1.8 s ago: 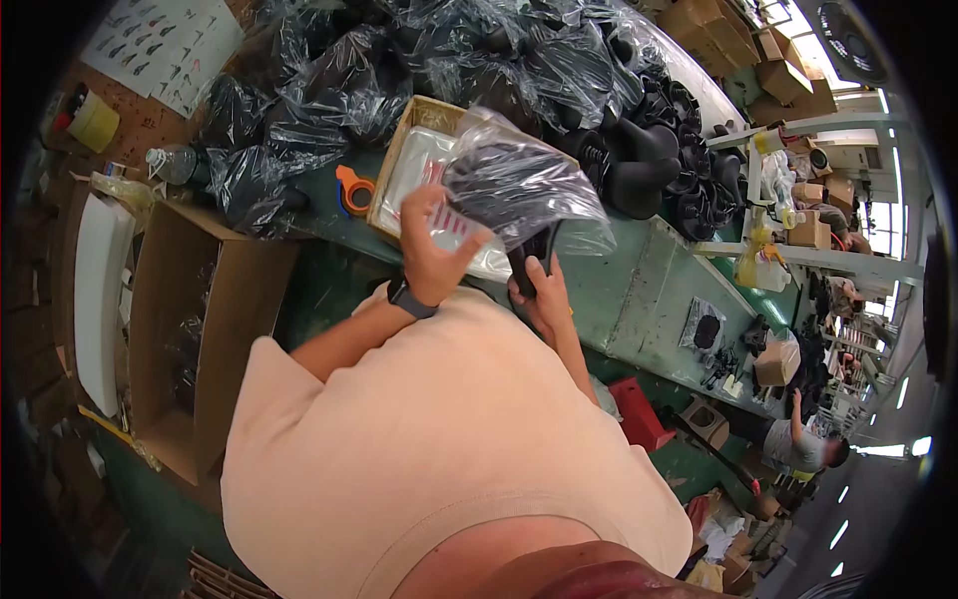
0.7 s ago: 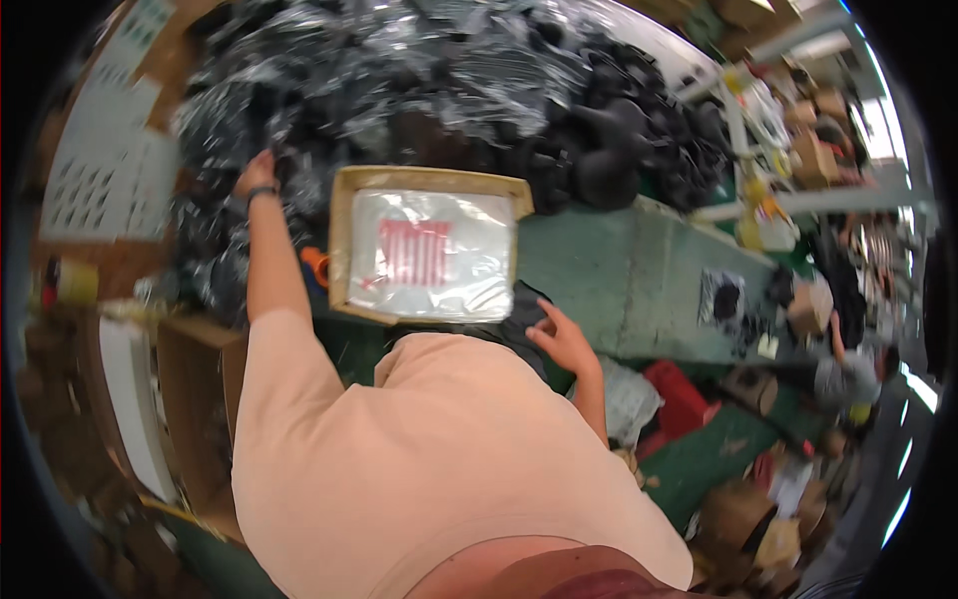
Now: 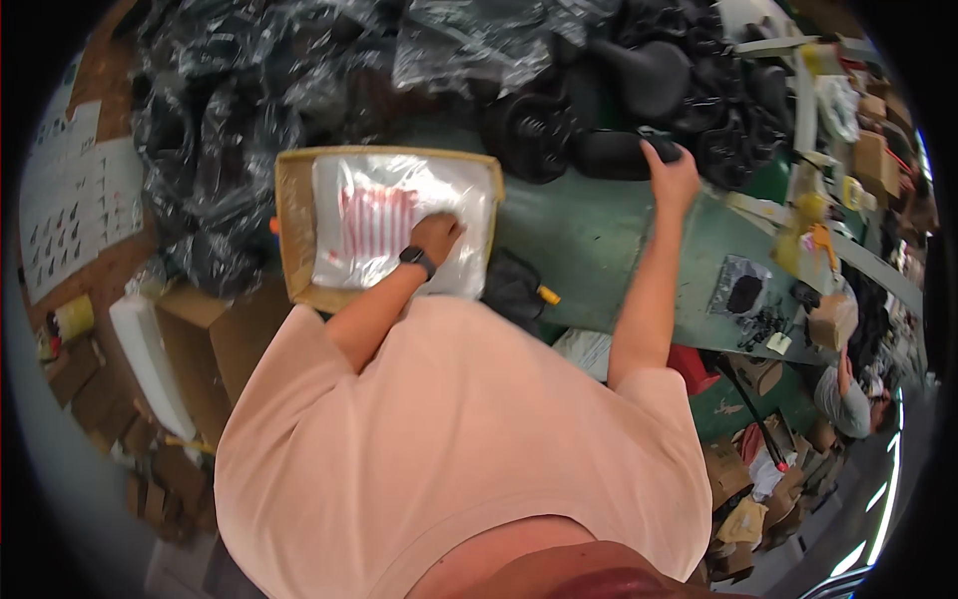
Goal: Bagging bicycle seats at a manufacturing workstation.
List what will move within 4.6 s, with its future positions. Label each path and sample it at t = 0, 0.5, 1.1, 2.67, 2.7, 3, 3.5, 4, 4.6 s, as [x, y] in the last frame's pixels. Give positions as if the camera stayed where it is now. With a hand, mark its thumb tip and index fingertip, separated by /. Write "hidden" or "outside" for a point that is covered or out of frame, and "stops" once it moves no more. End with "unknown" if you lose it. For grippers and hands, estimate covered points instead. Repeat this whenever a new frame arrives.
black bicycle seat: [617, 154] [558, 310] [544, 345] [417, 208] [422, 203] [420, 188] [171, 72] outside outside
clear plastic bag: hidden [399, 218] [407, 212] [393, 237] [399, 237] [419, 186] [166, 73] outside outside
black bicycle seat: [531, 138] [531, 138] [531, 138] [531, 138] [531, 138] [531, 138] [531, 138] [531, 138] [598, 156]
black bicycle seat: hidden hidden hidden hidden hidden hidden hidden [747, 176] [765, 189]
left hand: [463, 228]/[452, 229] [427, 219]/[430, 216] [464, 220]/[460, 219] [387, 405]/[392, 404] [395, 412]/[401, 412] [313, 329]/[281, 285] [157, 131]/[145, 143] [510, 343]/[519, 340] [537, 196]/[553, 155]
right hand: [644, 143]/[674, 146] [563, 312]/[553, 312] [561, 357]/[537, 350] [394, 327]/[402, 303] [406, 324]/[413, 302] [356, 315]/[367, 286] [368, 357]/[361, 301] [555, 335]/[587, 311] [712, 161]/[741, 147]

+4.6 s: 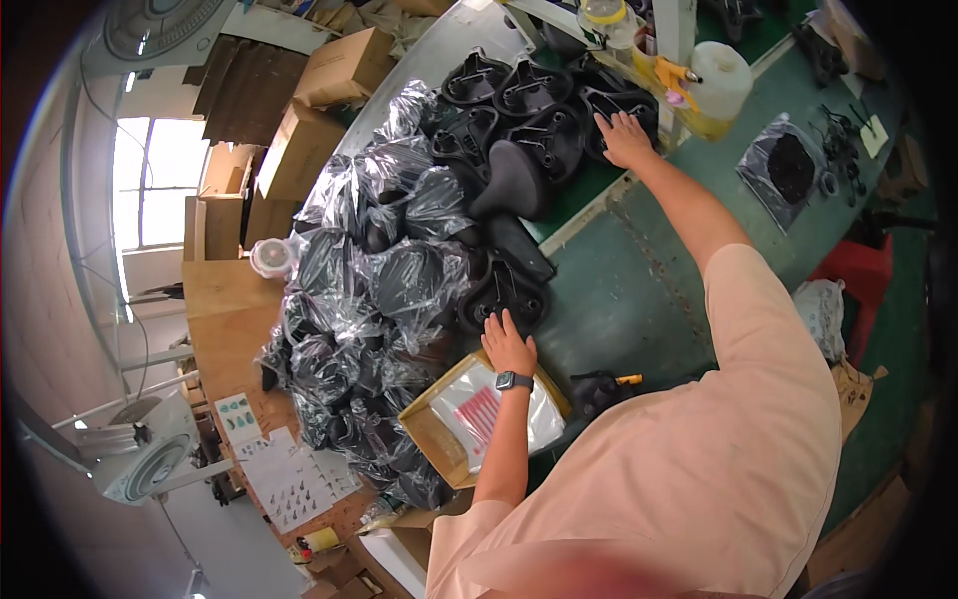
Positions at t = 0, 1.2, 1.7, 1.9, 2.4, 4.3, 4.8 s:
black bicycle seat: [503, 295] [581, 357] stops
black bicycle seat: [621, 120] [680, 333] stops
black bicycle seat: [512, 180] [524, 182] [562, 233] [581, 276] [536, 319] stops
black bicycle seat: [554, 144] [553, 129] [634, 209] [656, 239] [651, 246] stops
black bicycle seat: [602, 75] [602, 75] [602, 75] [602, 75] [602, 88] [617, 289] [617, 289]
black bicycle seat: [531, 90] [531, 90] [531, 90] [531, 90] [531, 90] [434, 260] [434, 264]
black bicycle seat: hidden [559, 40] [559, 40] [559, 40] [559, 40] [544, 65] [453, 153]
left hand: [529, 336]/[506, 310] [516, 233]/[495, 189] [539, 255]/[537, 209] [551, 309]/[547, 273] [502, 193]/[482, 181] [500, 266]/[463, 247] [474, 242]/[441, 229]
right hand: [609, 149]/[600, 111] [560, 177]/[546, 148] [608, 256]/[618, 240] [639, 293]/[644, 277] [601, 107]/[591, 83] [545, 81]/[584, 95] [503, 153]/[497, 161]

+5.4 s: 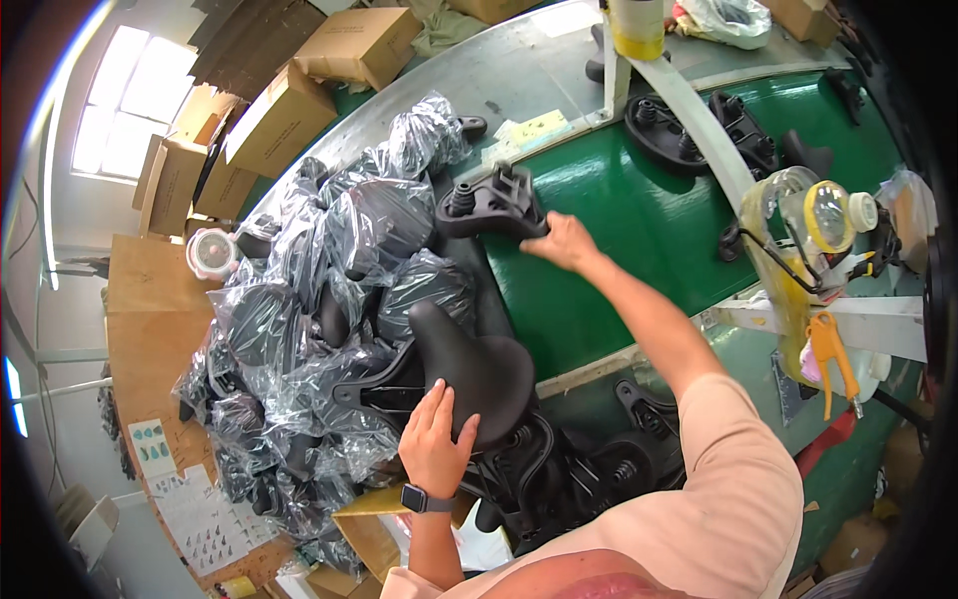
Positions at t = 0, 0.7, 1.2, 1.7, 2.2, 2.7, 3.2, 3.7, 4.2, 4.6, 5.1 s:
black bicycle seat: [491, 205] [494, 171] stops
black bicycle seat: [474, 374] [498, 343] [502, 345] [532, 369] outside outside outside outside [397, 575] [395, 581] [375, 594]
black bicycle seat: [665, 132] [652, 140] [583, 287] stops
clear plastic bag: hidden hidden hidden hidden [435, 526] [435, 526] [435, 527] [401, 564] [385, 580] [372, 594] outside
left hand: [472, 419]/[450, 392] [506, 410]/[473, 366] [500, 378]/[505, 341] [493, 390]/[465, 339] [457, 549]/[484, 534] [496, 510]/[492, 510] [465, 504]/[473, 499] [442, 545]/[447, 541] [438, 572]/[446, 570] [343, 572]/[341, 569] [409, 592]/[419, 588]
right hand: [526, 247]/[552, 232] [649, 151]/[661, 136] [615, 407]/[625, 377] [672, 527]/[697, 492] outside/[559, 598] outside outside/[511, 593] outside/[470, 595] [433, 574]/[432, 567] [436, 591]/[433, 575] outside/[427, 591]

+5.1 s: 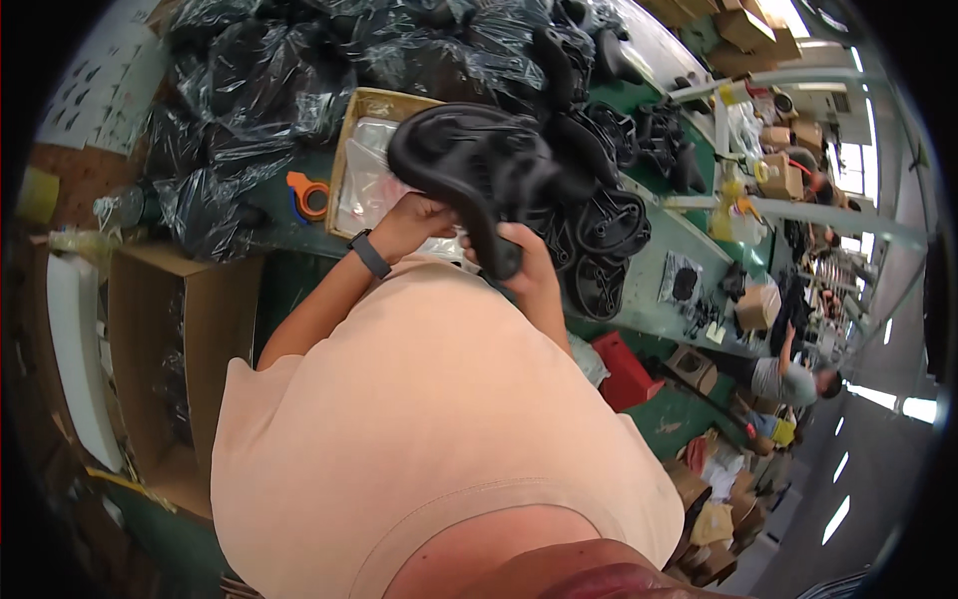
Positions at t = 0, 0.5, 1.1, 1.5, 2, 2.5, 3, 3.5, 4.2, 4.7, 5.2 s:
black bicycle seat: [581, 150] [581, 150] [581, 150] [581, 150] [581, 150] [581, 150] [591, 145] [599, 239] [500, 181] [454, 210] [513, 180]
black bicycle seat: [476, 165] [536, 149] [576, 162] [432, 166] [469, 103] outside hidden hidden hidden hidden hidden
clear plastic bag: [397, 187] [414, 201] [422, 191] [435, 171] [478, 80] outside hidden hidden hidden hidden hidden
clear plastic bag: hidden hidden hidden hidden hidden [447, 169] [444, 173] [426, 191] [416, 224] [370, 219] [508, 190]
left hand: [456, 211]/[466, 214] [373, 183]/[389, 183] [366, 131]/[391, 133] [572, 218]/[572, 210] [488, 160]/[453, 109] outside [481, 209]/[485, 198] [469, 188]/[441, 175] [353, 211]/[356, 207] [423, 187]/[426, 175] [448, 230]/[415, 195]
right hand: [507, 226]/[469, 225] [553, 218]/[519, 189] [565, 256]/[548, 202] [467, 234]/[473, 191] [484, 174]/[487, 152] [581, 188]/[598, 180] [600, 161]/[612, 172] [610, 301]/[585, 269] [531, 250]/[488, 221] [454, 282]/[480, 223] [517, 237]/[534, 220]

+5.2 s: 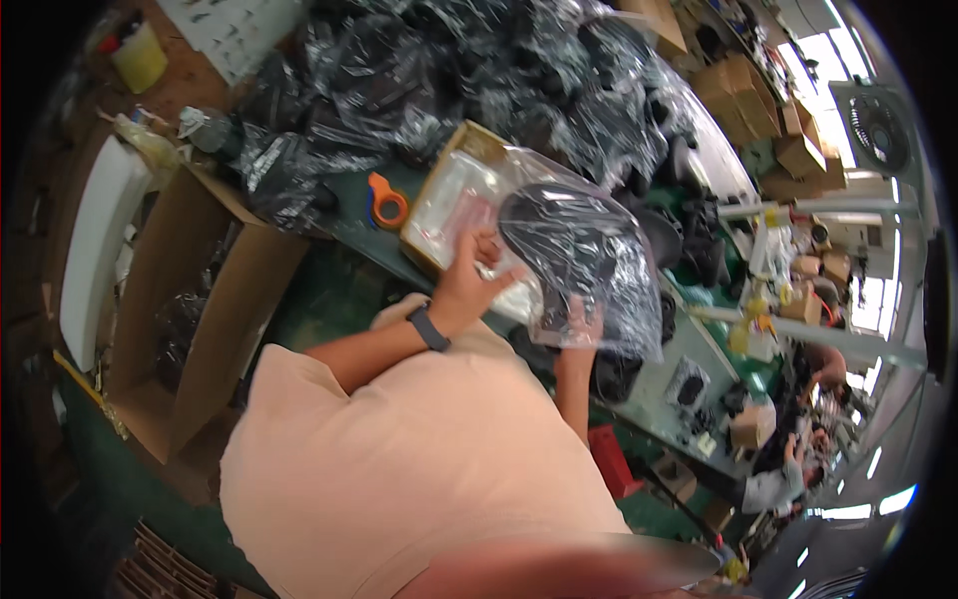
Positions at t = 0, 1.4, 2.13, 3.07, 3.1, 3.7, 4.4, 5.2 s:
black bicycle seat: hidden [606, 262] [593, 298] [556, 276] [553, 277] [559, 222] outside hidden
clear plastic bag: hidden [485, 239] [500, 239] [550, 239] [562, 240] [570, 230] outside hidden
left hand: [519, 272]/[496, 234] [517, 263]/[511, 261] [522, 261]/[527, 261] [609, 261]/[610, 252] [623, 281]/[624, 272] [562, 275]/[546, 214] outside [536, 272]/[528, 264]
right hand: [570, 298]/[584, 287] [596, 271]/[613, 289] [586, 337]/[577, 316] [529, 330]/[582, 293] [530, 328]/[581, 292] [532, 309]/[553, 275] [582, 301]/[597, 278] [657, 263]/[667, 272]

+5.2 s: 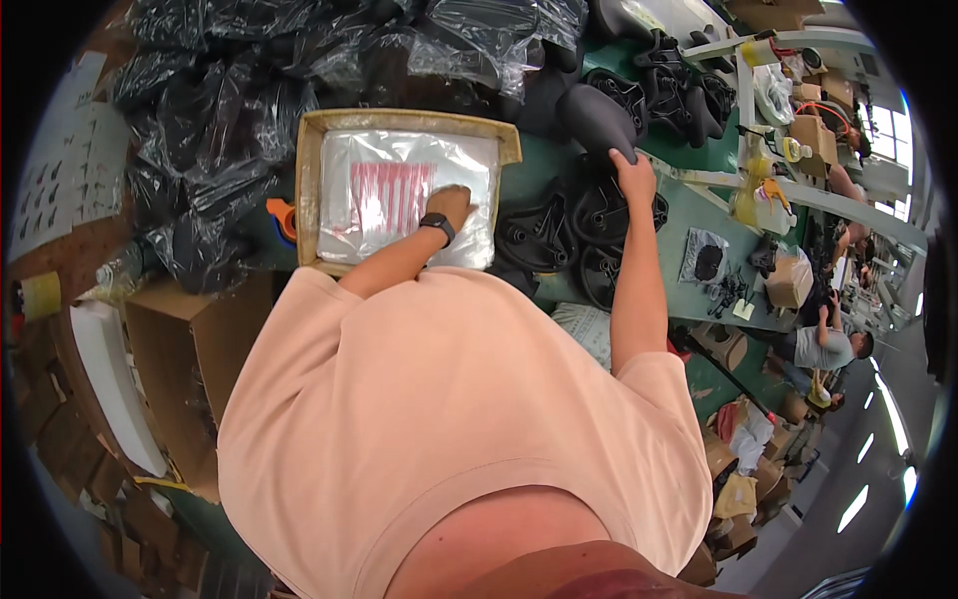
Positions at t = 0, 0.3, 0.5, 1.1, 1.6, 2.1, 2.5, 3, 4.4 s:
black bicycle seat: [599, 121] [615, 231] [567, 268] [438, 188] [453, 232] [474, 209] [440, 105] [366, 69] [394, 69]
clear plastic bag: [407, 198] [390, 217] [395, 220] [360, 305] [359, 309] [380, 401] [451, 113] [378, 64] [399, 66]
left hand: [475, 206]/[464, 200] [469, 206]/[462, 205] [460, 198]/[457, 197] [358, 230]/[373, 227] [370, 194]/[378, 204] [512, 328]/[511, 323] [436, 163]/[423, 121] [314, 94]/[312, 76] [420, 188]/[423, 195]
right hand: [614, 150]/[634, 155] [627, 290]/[589, 269] [561, 317]/[552, 294] [471, 230]/[442, 232] [466, 312]/[499, 254] [495, 268]/[495, 245] [432, 268]/[455, 200] [566, 227]/[584, 209] [524, 295]/[534, 271]

